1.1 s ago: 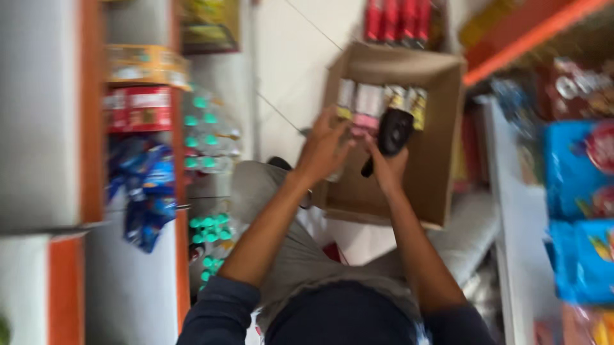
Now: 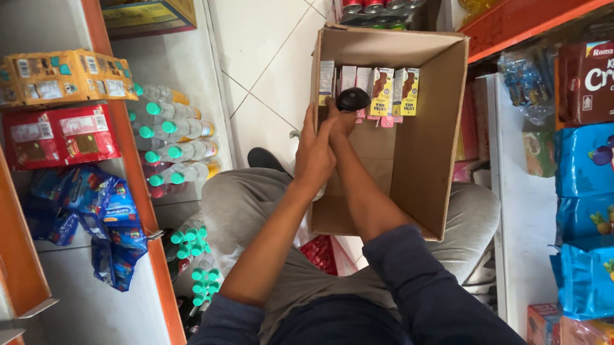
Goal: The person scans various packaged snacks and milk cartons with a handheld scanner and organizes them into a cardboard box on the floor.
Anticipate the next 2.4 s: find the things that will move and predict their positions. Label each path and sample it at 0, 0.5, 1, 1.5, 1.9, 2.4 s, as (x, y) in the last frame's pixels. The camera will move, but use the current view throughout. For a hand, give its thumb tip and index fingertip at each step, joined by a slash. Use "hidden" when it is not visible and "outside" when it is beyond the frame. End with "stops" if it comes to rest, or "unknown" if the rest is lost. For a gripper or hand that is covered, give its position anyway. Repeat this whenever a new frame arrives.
black handheld barcode scanner: (353, 101) (372, 106) (369, 176) (346, 212) (332, 212) (382, 173)
yellow and white milk carton: (326, 82) (339, 93) (330, 151) (310, 182) (313, 173) (324, 216)
left hand: (324, 143)/(334, 117) (329, 135)/(329, 109) (332, 148)/(312, 122) (317, 175)/(317, 159) (315, 176)/(318, 159) (336, 208)/(339, 184)
right hand: (326, 95)/(333, 103) (349, 109)/(351, 109) (336, 190)/(352, 170) (318, 236)/(320, 223) (306, 239)/(311, 231) (348, 193)/(362, 167)

